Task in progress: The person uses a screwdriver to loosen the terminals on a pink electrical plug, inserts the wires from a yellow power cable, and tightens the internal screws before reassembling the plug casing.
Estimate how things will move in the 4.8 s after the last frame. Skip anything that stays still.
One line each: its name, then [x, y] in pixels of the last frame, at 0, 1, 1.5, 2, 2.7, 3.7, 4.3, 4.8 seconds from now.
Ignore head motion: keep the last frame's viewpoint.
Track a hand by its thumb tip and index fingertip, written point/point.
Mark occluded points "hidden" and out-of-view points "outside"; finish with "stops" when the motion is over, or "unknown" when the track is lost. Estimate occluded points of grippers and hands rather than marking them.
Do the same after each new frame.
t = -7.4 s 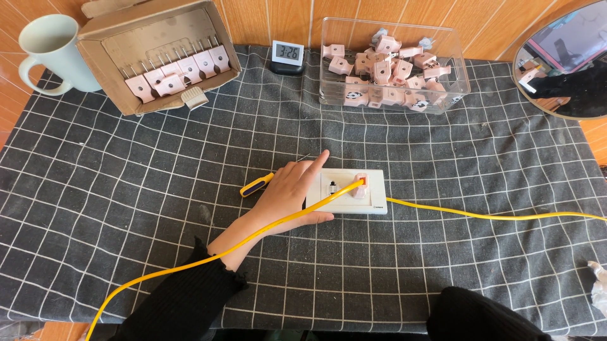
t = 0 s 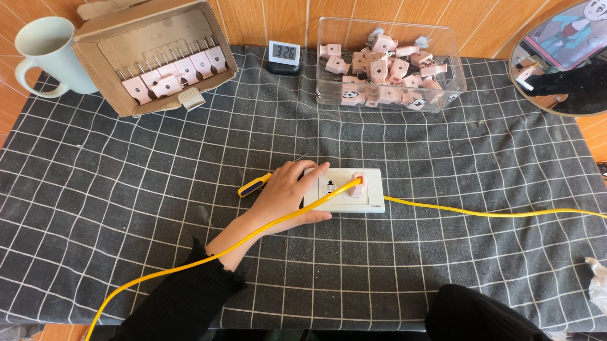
white power strip: [343, 190] [342, 191] [342, 191] [345, 195] [338, 188] [487, 150] stops
yellow power cable: [218, 255] [218, 255] [218, 255] [218, 255] [222, 255] [208, 248] [187, 219] [201, 246]
pink plug casing: [358, 186] [358, 186] [358, 186] [358, 186] [347, 186] [332, 156] [391, 150] [382, 158]
left hand: [328, 218]/[326, 159] [327, 219]/[327, 163] [327, 219]/[328, 164] [332, 222]/[330, 172] [347, 232]/[354, 179] [318, 192]/[323, 155] [228, 186]/[230, 164] unknown

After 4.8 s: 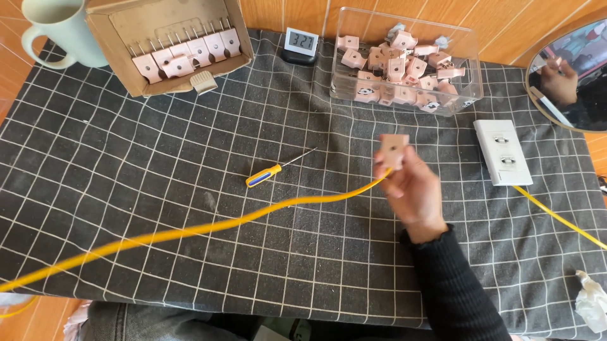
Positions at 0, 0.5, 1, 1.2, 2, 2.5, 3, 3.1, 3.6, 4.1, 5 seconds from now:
yellow power cable: [204, 228] [198, 211] [203, 224] [191, 208] [191, 203] [187, 196] [186, 195] [187, 195] [189, 195] [187, 197] [182, 198]
yellow-handled screwdriver: [276, 170] [276, 170] [276, 172] [278, 161] [316, 159] [312, 161] [311, 158] [313, 155] [315, 156] [312, 158] [311, 163]
pink plug casing: [394, 151] [373, 161] [382, 161] [379, 158] [374, 158] stops
right hand: [410, 145]/[383, 142] [384, 163]/[363, 152] [392, 153]/[367, 152] [393, 155]/[369, 147] [386, 159]/[367, 143] [377, 160]/[374, 143] [370, 165]/[374, 145] stops

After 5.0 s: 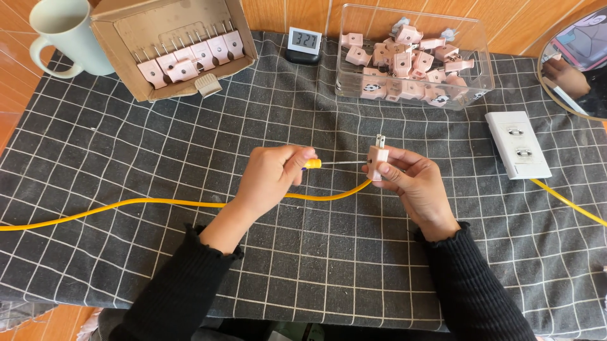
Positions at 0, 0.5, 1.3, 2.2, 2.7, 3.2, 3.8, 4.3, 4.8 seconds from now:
yellow power cable: [188, 203] [188, 204] [182, 203] [186, 203] [187, 202] [186, 202] [188, 205] [188, 211] [195, 214]
yellow-handled screwdriver: [316, 164] [318, 165] [317, 165] [319, 160] [320, 159] [320, 162] [325, 196] [331, 219] [330, 209]
pink plug casing: [377, 162] [377, 163] [377, 162] [377, 164] [378, 164] [378, 164] [374, 165] [386, 155] [414, 152]
metal plug prongs: [380, 141] [380, 141] [380, 141] [381, 143] [383, 143] [382, 144] [382, 147] [381, 171] [376, 156]
left hand: [310, 151]/[312, 162] [321, 158]/[321, 163] [314, 156]/[319, 159] [317, 161]/[323, 152] [317, 165]/[329, 150] [315, 159]/[320, 156] [324, 200]/[331, 189] [321, 220]/[330, 212] [320, 210]/[327, 201]
right hand: [377, 164]/[376, 146] [377, 163]/[376, 148] [376, 162]/[375, 148] [377, 163]/[374, 150] [377, 163]/[373, 150] [377, 163]/[373, 151] [378, 159]/[363, 156] [389, 152]/[380, 146] [410, 157]/[425, 144]

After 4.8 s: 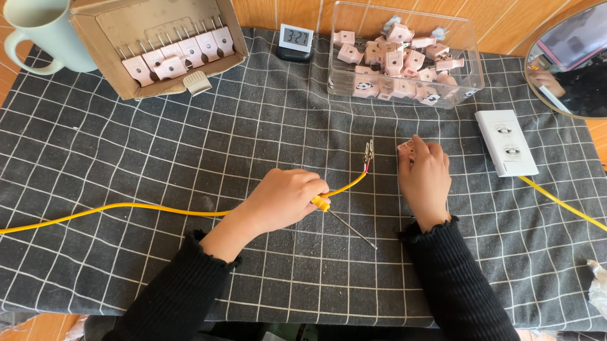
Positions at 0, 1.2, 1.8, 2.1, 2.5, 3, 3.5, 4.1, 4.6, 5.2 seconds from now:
yellow-handled screwdriver: [324, 206] [316, 155] [319, 159] [317, 160] [323, 182] [325, 208] [326, 205] [326, 207] [325, 201] [317, 161]
left hand: [314, 207]/[321, 198] [311, 159]/[319, 153] [308, 161]/[325, 156] [313, 163]/[322, 150] [316, 163]/[316, 171] [318, 209]/[322, 199] [316, 205]/[322, 196] [315, 205]/[322, 196] [322, 207]/[326, 191] [313, 165]/[320, 154]
right hand: [403, 153]/[417, 140] [380, 151]/[374, 146] [376, 153]/[373, 151] [375, 155]/[373, 152] [366, 159]/[365, 156] [375, 153]/[371, 152] [380, 148]/[372, 150] [375, 154]/[365, 151] [376, 154]/[369, 150] [378, 152]/[372, 151]

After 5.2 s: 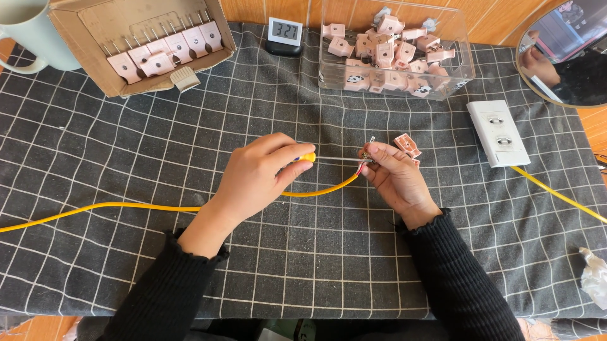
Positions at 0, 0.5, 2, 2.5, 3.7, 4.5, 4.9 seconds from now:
yellow power cable: [185, 208] [184, 209] [185, 208] [186, 207] [176, 189] stops
yellow-handled screwdriver: [311, 157] [308, 152] [309, 173] [311, 188] [315, 204] stops
pink plug casing: [407, 145] [407, 145] [407, 145] [407, 145] [407, 145] [395, 143] [398, 146]
metal plug prongs: [367, 153] [367, 152] [366, 153] [366, 154] [331, 185] [338, 185] [338, 185]
left hand: [307, 162]/[315, 150] [303, 156]/[310, 147] [315, 184]/[313, 174] [302, 186]/[306, 180] [305, 181]/[319, 183] [299, 182]/[316, 181] [300, 178]/[317, 179]
right hand: [373, 147]/[367, 146] [374, 147]/[367, 147] [371, 147]/[367, 146] [369, 146]/[365, 147] [334, 178]/[325, 171] [393, 166]/[402, 136] [387, 146]/[416, 111]

